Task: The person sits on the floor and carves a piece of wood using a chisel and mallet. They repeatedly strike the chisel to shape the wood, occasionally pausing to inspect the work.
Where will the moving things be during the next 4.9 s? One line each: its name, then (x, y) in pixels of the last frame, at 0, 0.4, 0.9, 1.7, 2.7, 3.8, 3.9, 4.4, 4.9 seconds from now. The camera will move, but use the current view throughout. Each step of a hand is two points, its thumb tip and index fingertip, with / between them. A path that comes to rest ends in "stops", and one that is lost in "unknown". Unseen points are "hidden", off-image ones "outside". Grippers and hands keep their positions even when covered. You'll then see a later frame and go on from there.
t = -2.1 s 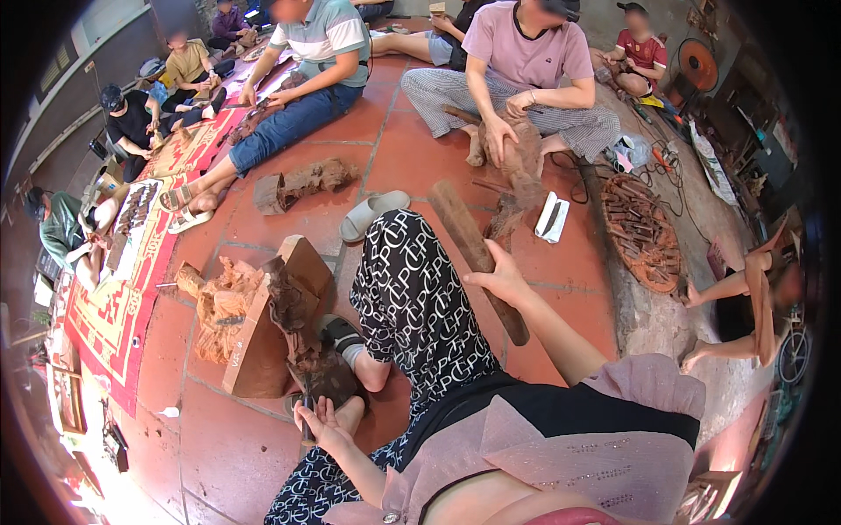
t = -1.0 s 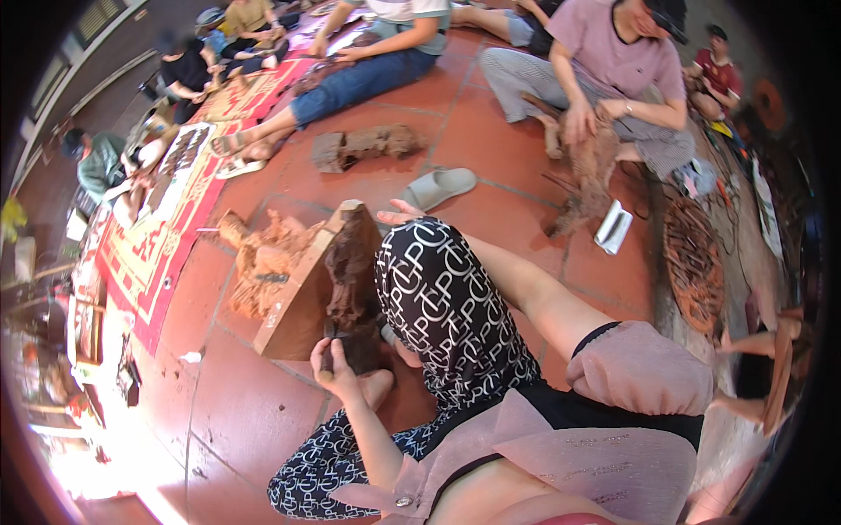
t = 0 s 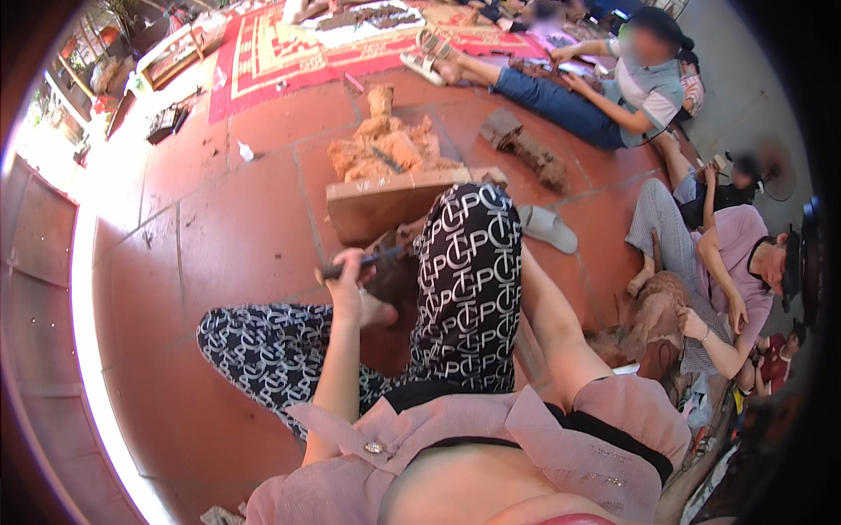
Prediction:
wood-handled chisel: (352, 265) (304, 267) (327, 247) (406, 78) (453, 75) (441, 71) (442, 71) (429, 83) hidden
dark carved wooden statue: (398, 262) (429, 224) (446, 213) (441, 250) stops
left hand: (350, 256)/(354, 256) (291, 257)/(304, 253) (309, 242)/(320, 235) (427, 87)/(414, 77) (507, 147)/(506, 145) (535, 151)/(525, 120) (539, 157)/(529, 125) (560, 224)/(547, 164) (471, 280)/(465, 260)
right hand: (460, 210)/(464, 202) (443, 193)/(448, 183) (452, 191)/(457, 178) (379, 93)/(381, 95) (424, 80)/(431, 91) (448, 71)/(445, 81) (449, 72)/(446, 81) (430, 77)/(428, 88) (493, 79)/(491, 91)

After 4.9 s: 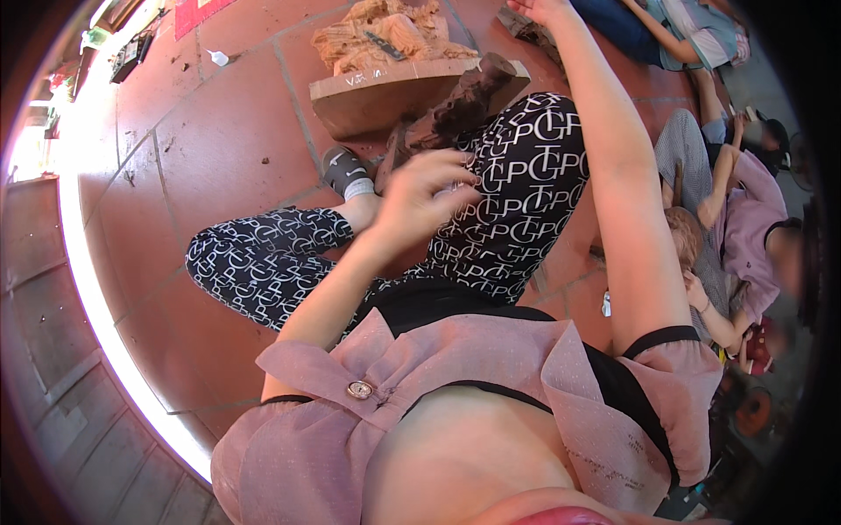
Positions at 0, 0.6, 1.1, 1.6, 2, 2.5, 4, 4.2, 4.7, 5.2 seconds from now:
long wooden mallet: hidden hidden hidden hidden hidden hidden (492, 184) (536, 206) (656, 281) (509, 213)
wood-handled chisel: hidden hidden (482, 72) (453, 65) (389, 70) (491, 120) (424, 229) (426, 231) (412, 238) (400, 222)
dark carved wooden statue: (440, 125) (439, 117) (425, 125) (425, 125) (404, 143) (401, 131) stops
left hand: (474, 199)/(469, 172) (436, 146)/(411, 109) (396, 180)/(376, 150) (407, 189)/(382, 151) (398, 210)/(376, 179) (403, 193)/(374, 143) (429, 227)/(433, 224) (432, 226)/(432, 223) (420, 233)/(418, 229) (414, 216)/(409, 212)
right hand: outside (486, 10)/(496, 20) (454, 35)/(463, 35) (453, 45)/(451, 35) (390, 47)/(388, 38) (454, 85)/(458, 85) (448, 216)/(452, 211) (507, 234)/(509, 233) (636, 272)/(641, 264) (531, 213)/(526, 194)

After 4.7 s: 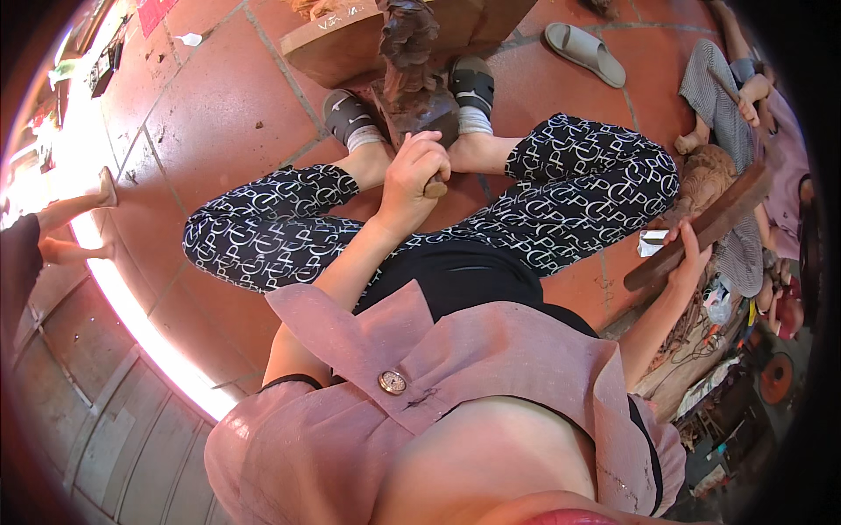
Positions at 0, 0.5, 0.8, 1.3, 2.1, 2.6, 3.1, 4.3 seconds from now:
long wooden mallet: (700, 230) (533, 148) (526, 169) (520, 170) (528, 218) (511, 183) (512, 166) (494, 197)
wood-handled chisel: (432, 184) (416, 167) hidden hidden (406, 167) (410, 172) hidden (415, 174)
left hand: (441, 177)/(438, 173) (432, 158)/(425, 154) (441, 167)/(427, 163) (436, 170)/(428, 165) (420, 159)/(414, 158) (429, 163)/(415, 164) (433, 161)/(417, 162) (431, 169)/(420, 166)
right hand: (685, 221)/(690, 211) (571, 149)/(565, 126) (562, 169)/(552, 150) (555, 171)/(544, 154) (551, 192)/(547, 176) (544, 175)/(537, 159) (550, 167)/(539, 150) (529, 193)/(521, 174)

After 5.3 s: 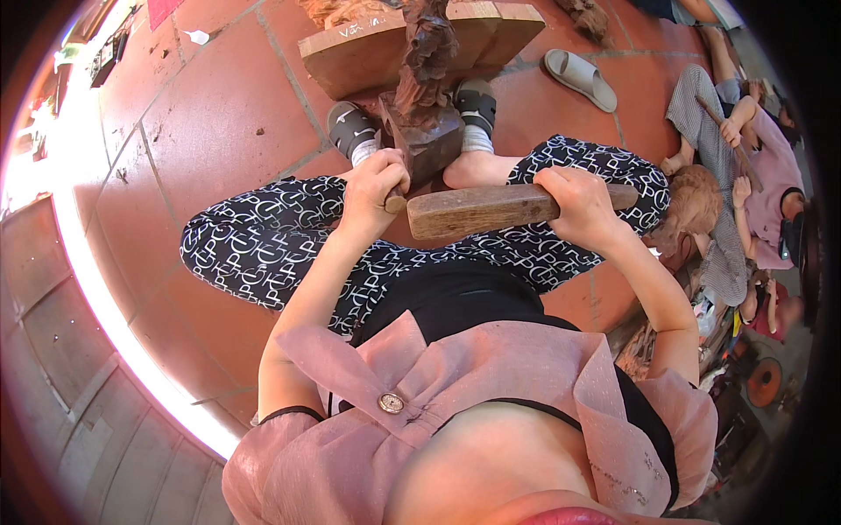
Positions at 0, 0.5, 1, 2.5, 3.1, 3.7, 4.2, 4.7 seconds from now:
long wooden mallet: (518, 206) (511, 218) (501, 236) (508, 211) (562, 181) (583, 176) (573, 163) (564, 168)
wood-handled chisel: (394, 197) (426, 198) (405, 185) (427, 193) (519, 168) (505, 145) (498, 146) (502, 157)
left hand: (407, 191)/(401, 188) (440, 190)/(436, 183) (422, 176)/(420, 174) (444, 181)/(435, 181) (518, 168)/(526, 158) (504, 150)/(510, 148) (490, 152)/(501, 148) (504, 169)/(503, 159)
right hand: (553, 205)/(541, 186) (548, 209)/(538, 195) (538, 213)/(528, 197) (539, 202)/(532, 188) (573, 165)/(578, 142) (572, 158)/(584, 141) (568, 146)/(570, 127) (562, 147)/(564, 132)

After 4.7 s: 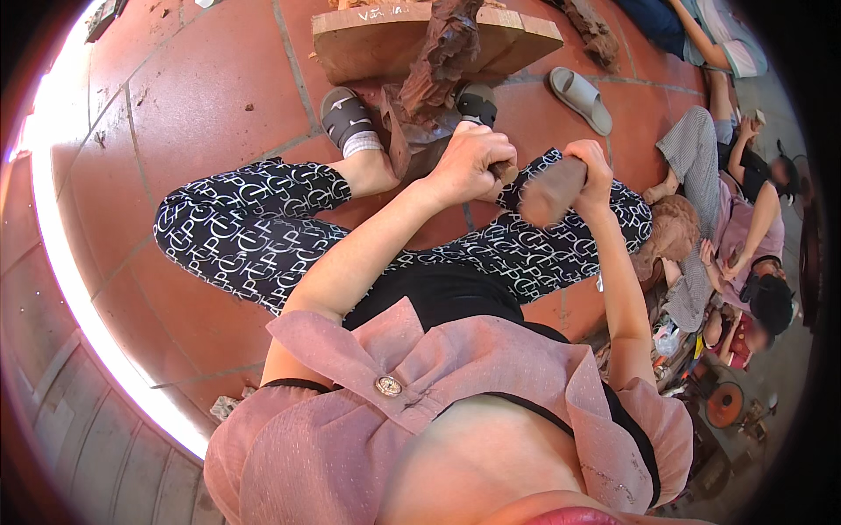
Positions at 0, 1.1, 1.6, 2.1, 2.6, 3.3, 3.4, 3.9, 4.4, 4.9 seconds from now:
long wooden mallet: (559, 186) (532, 215) (532, 219) (521, 188) (514, 224) (589, 187) (580, 207) (570, 223) (590, 208) (561, 210)
wood-handled chisel: (499, 168) (478, 179) (482, 189) (462, 189) (441, 189) (512, 140) (513, 137) (505, 125) (499, 107) (500, 115)
left hand: (499, 180)/(501, 170) (492, 187)/(492, 176) (489, 191)/(496, 182) (481, 174)/(481, 165) (461, 187)/(464, 177) (530, 148)/(538, 130) (536, 147)/(543, 129) (537, 135)/(525, 125) (526, 113)/(513, 105) (531, 127)/(525, 120)
right hand: (558, 166)/(564, 153) (552, 196)/(553, 179) (553, 207)/(555, 187) (543, 196)/(542, 172) (536, 211)/(531, 192) (573, 197)/(575, 161) (573, 203)/(571, 173) (556, 234)/(556, 198) (552, 222)/(580, 193) (531, 240)/(552, 209)

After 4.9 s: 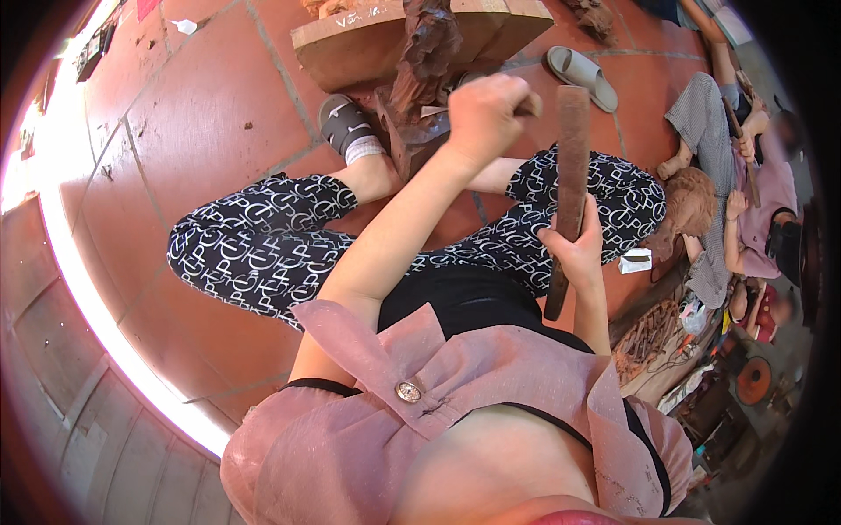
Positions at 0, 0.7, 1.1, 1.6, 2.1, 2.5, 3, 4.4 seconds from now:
long wooden mallet: (570, 197) (586, 190) (560, 192) (560, 193) (499, 165) (504, 209) (486, 192) (574, 199)
wood-handled chisel: (497, 105) (501, 112) (499, 104) (515, 171) (417, 189) (390, 184) (392, 160) (429, 151)
left hand: (530, 114)/(523, 107) (527, 111)/(511, 108) (520, 106)/(511, 98) (515, 174)/(519, 166) (425, 183)/(431, 176) (407, 176)/(409, 172) (410, 162)/(407, 160) (430, 176)/(437, 137)
right hand: (542, 230)/(561, 197) (548, 230)/(569, 198) (539, 224)/(557, 188) (534, 225)/(548, 195) (533, 219)/(538, 173) (534, 213)/(523, 181) (507, 201)/(510, 170) (565, 215)/(553, 183)

